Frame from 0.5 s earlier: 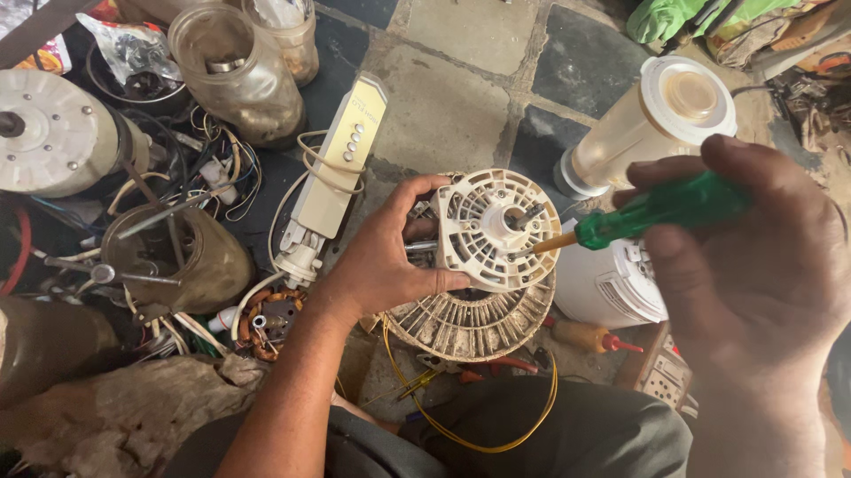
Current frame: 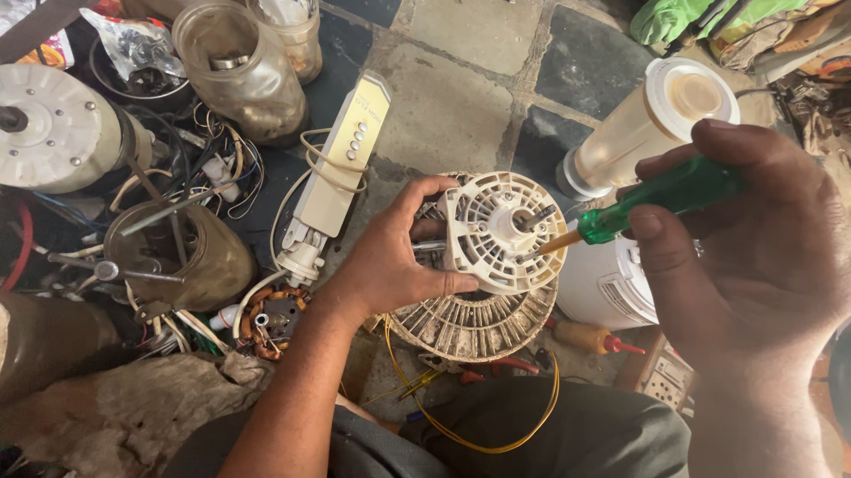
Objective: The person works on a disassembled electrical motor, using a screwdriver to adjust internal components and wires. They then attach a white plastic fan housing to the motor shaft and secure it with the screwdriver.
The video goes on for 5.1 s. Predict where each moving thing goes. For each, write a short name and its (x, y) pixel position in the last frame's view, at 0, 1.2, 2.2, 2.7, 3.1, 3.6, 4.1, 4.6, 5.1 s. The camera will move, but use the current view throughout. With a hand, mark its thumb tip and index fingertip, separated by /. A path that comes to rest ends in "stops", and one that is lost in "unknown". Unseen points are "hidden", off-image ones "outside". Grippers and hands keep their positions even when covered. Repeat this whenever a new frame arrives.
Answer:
green-handled screwdriver: (628, 214) (639, 225) (642, 234) (647, 236) (649, 226) (642, 233) (652, 236) (683, 232) (728, 237)
left hand: (474, 285)/(459, 184) (475, 285)/(459, 183) (476, 287)/(461, 183) (476, 292)/(463, 187) (476, 288)/(463, 187) (475, 289)/(464, 186) (475, 287)/(462, 186) (476, 286)/(465, 185) (488, 236)/(453, 165)
right hand: (641, 213)/(714, 148) (656, 237)/(745, 165) (663, 242)/(737, 194) (670, 244)/(747, 185) (668, 228)/(749, 182) (664, 238)/(743, 194) (675, 237)/(757, 198) (722, 246)/(810, 200) (802, 261)/(808, 223)

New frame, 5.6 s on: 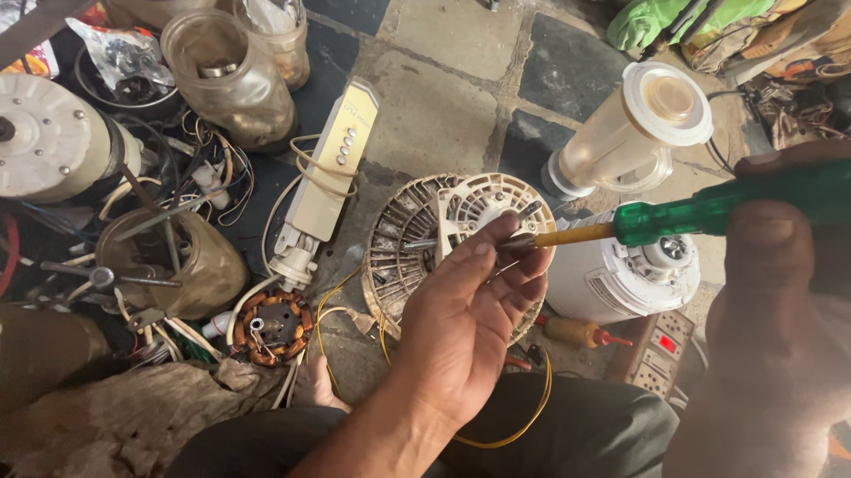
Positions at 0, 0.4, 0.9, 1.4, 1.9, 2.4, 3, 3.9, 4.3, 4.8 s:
green-handled screwdriver: (678, 218) (714, 135) (628, 131) (647, 118) (641, 162) (742, 182) (554, 244) (550, 249) (556, 250) (566, 248)
small metal screw: (499, 197) (499, 197) (499, 196) (493, 187) (467, 223) hidden hidden hidden hidden hidden
left hand: (485, 246)/(510, 226) (375, 199)/(380, 178) (368, 194)/(374, 175) (384, 193)/(393, 173) (450, 217)/(464, 197) (397, 202)/(403, 185) (455, 280)/(425, 180) (452, 261)/(430, 175) (450, 254)/(428, 174) (448, 264)/(429, 177)
right hand: (773, 246)/(763, 213) (799, 136)/(782, 126) (659, 115)/(718, 59) (710, 109)/(750, 53) (721, 143)/(775, 76) (787, 148)/(831, 110) (530, 280)/(527, 207) (523, 281)/(530, 212) (522, 281)/(534, 212) (533, 270)/(542, 208)

